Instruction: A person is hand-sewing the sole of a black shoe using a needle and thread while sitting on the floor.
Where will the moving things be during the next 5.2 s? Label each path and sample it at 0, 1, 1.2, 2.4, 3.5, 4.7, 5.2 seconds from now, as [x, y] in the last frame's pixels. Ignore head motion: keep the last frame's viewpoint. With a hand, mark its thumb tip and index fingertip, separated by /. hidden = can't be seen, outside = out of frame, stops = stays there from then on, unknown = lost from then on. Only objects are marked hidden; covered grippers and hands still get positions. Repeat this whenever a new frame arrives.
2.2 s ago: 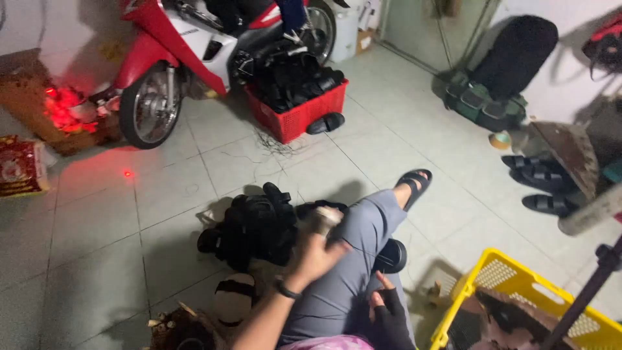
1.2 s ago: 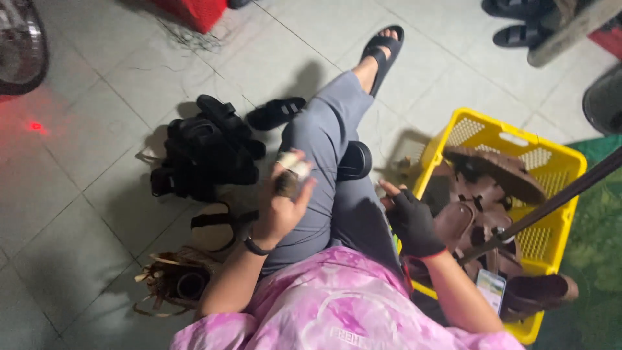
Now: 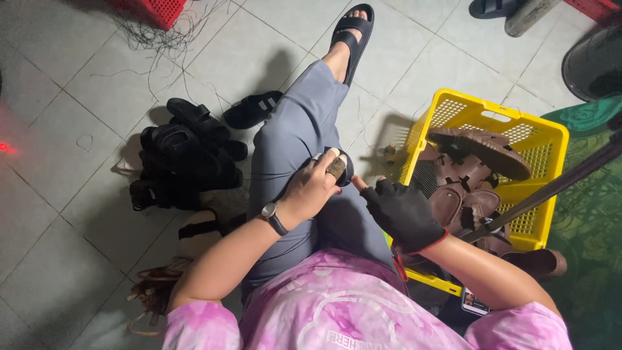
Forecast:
black sewing thread: hidden [278, 174] [279, 174] [280, 176] [280, 176] [334, 185] [323, 191]
left hand: [343, 189]/[334, 174] [333, 180]/[327, 170] [347, 207]/[338, 201] [338, 185]/[330, 180] [341, 179]/[337, 181] [305, 205]/[315, 184] [323, 213]/[312, 205]
right hand: [369, 205]/[362, 186] [357, 191]/[356, 175] [359, 192]/[356, 178] [368, 195]/[352, 176] [364, 202]/[357, 185] [354, 187]/[352, 187] [348, 190]/[351, 192]

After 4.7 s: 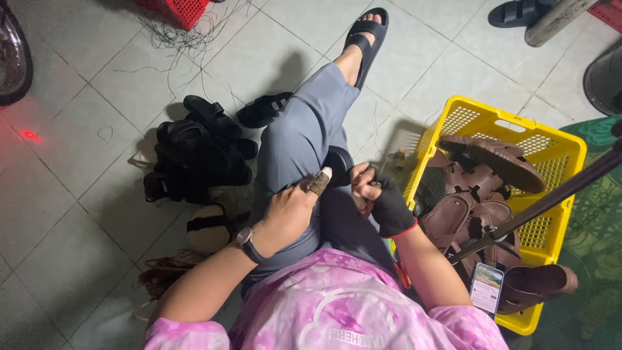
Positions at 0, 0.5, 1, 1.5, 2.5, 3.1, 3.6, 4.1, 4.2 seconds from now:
sewing awl needle: [369, 184] [369, 189] [350, 192] [449, 145] [364, 180] [356, 182] [371, 185] [365, 182] [362, 196]
black sewing thread: [340, 183] [329, 189] [335, 189] [289, 153] [352, 175] [347, 182] [325, 166] [284, 153] [283, 153]
left hand: [311, 202]/[321, 182] [327, 210]/[317, 201] [337, 203]/[338, 182] [229, 125]/[211, 140] [335, 178]/[329, 180] [341, 177]/[327, 175] [204, 113]/[193, 103] [341, 188]/[345, 154] [339, 183]/[341, 174]
right hand: [360, 186]/[358, 186] [354, 189]/[356, 191] [338, 195]/[338, 190] [486, 126]/[476, 127] [358, 176]/[353, 170] [360, 176]/[354, 175] [374, 200]/[366, 175] [372, 195]/[361, 177] [370, 208]/[365, 196]

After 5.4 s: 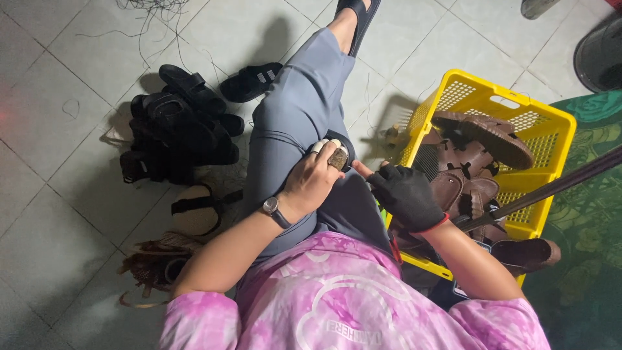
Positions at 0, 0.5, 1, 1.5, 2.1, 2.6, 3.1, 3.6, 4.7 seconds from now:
black shoe with stitched sole: [341, 151] [338, 149] [336, 155] [336, 152] [334, 154] [335, 155] [335, 158] stops
sewing awl needle: [363, 174] [355, 175] [350, 174] [351, 174] [343, 175] [347, 176] [367, 186] [355, 181] [429, 161]
black sewing thread: [280, 137] [280, 139] [275, 139] [278, 145] [271, 178] [272, 179] [347, 177] [339, 181] [292, 154]
left hand: [346, 173]/[333, 165] [343, 165]/[332, 162] [345, 174]/[336, 157] [330, 175]/[324, 181] [338, 180]/[324, 182] [339, 176]/[328, 171] [311, 161]/[314, 157] [313, 187]/[330, 167] [267, 139]/[254, 151]
right hand: [369, 190]/[367, 178] [365, 191]/[348, 166] [351, 178]/[349, 164] [349, 180]/[351, 171] [348, 182]/[346, 167] [355, 182]/[347, 168] [364, 209]/[360, 179] [350, 186]/[345, 179] [463, 144]/[454, 149]

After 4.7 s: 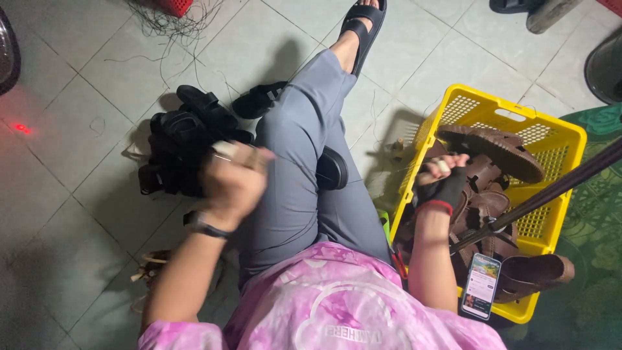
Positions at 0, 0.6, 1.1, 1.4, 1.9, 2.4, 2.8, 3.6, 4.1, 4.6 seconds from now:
sewing awl needle: [433, 171] [358, 195] [359, 191] [354, 189] [360, 190] [358, 184] [350, 184] [353, 182] [349, 182] [356, 185]
black sewing thread: [296, 164] [350, 193] [345, 186] [342, 186] [320, 175] [280, 175] [277, 172] [284, 175] [278, 175] [278, 179]
left hand: [271, 150]/[259, 161] [349, 197]/[337, 202] [338, 188]/[324, 184] [338, 186]/[320, 178] [187, 131]/[156, 109] [339, 190]/[327, 178] [341, 184]/[328, 176] [345, 206]/[342, 198] [344, 185]/[332, 176] [351, 179]/[334, 176]
right hand: [467, 154]/[458, 159] [348, 193]/[351, 185] [354, 192]/[354, 188] [348, 188]/[349, 184] [363, 201]/[354, 181] [371, 196]/[354, 176] [369, 194]/[347, 174] [355, 187]/[357, 178] [358, 189]/[349, 175] [363, 191]/[351, 178]

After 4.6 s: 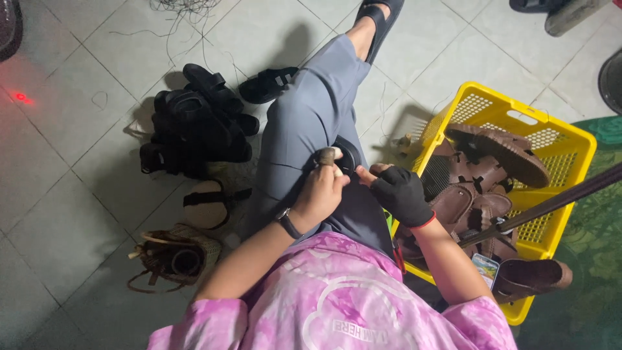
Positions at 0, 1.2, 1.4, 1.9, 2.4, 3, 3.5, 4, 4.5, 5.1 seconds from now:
sewing awl needle: [363, 176] [381, 193] [372, 178] [360, 174] [409, 190] [440, 164] [365, 176] [370, 178] [362, 176] [376, 178]
black sewing thread: [284, 165] [358, 175] [355, 172] [344, 174] [360, 173] [306, 159] [330, 166] [353, 172] [349, 172] [322, 156]
left hand: [358, 170]/[341, 165] [324, 154]/[329, 146] [343, 188]/[336, 165] [338, 181]/[343, 153] [333, 171]/[315, 171] [235, 139]/[217, 143] [336, 169]/[326, 159] [344, 168]/[333, 170] [346, 170]/[323, 168] [182, 120]/[159, 107]
right hand: [370, 182]/[358, 169] [368, 209]/[367, 183] [362, 182]/[366, 175] [354, 178]/[350, 173] [433, 176]/[425, 178] [481, 148]/[468, 149] [348, 181]/[354, 165] [362, 178]/[362, 174] [356, 176]/[356, 174] [374, 186]/[367, 162]

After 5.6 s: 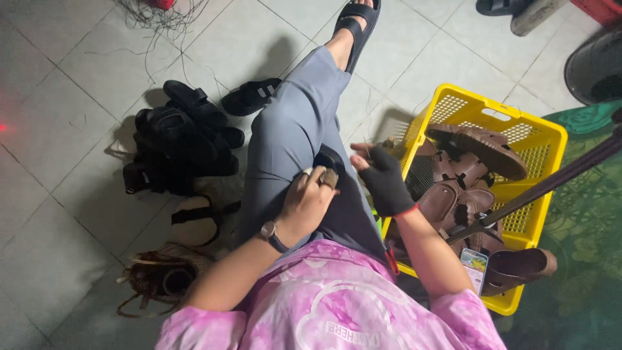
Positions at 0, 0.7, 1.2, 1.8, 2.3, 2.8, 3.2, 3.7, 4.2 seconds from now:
black shoe with stitched sole: [329, 163] [341, 181] [345, 186] [337, 172] [341, 178] [342, 177] [335, 178] [340, 174] [339, 173]
sewing awl needle: [365, 158] [385, 191] [398, 213] [361, 182] [372, 206] [369, 202] [353, 202] [361, 197] [360, 199]
black sewing thread: [272, 176] hidden hidden [275, 197] [275, 197] [275, 197] [275, 197] [278, 194] [273, 198]
left hand: [338, 192]/[330, 183] [366, 222]/[367, 203] [338, 215]/[323, 219] [358, 209]/[347, 184] [353, 204]/[340, 184] [356, 205]/[341, 182] [344, 202]/[335, 189] [351, 203]/[342, 195] [341, 200]/[346, 195]
right hand: [351, 156]/[354, 146] [361, 204]/[364, 189] [389, 219]/[394, 201] [341, 191]/[351, 166] [380, 220]/[367, 196] [386, 220]/[366, 193] [369, 214]/[348, 191] [364, 206]/[362, 188] [363, 206]/[361, 193]

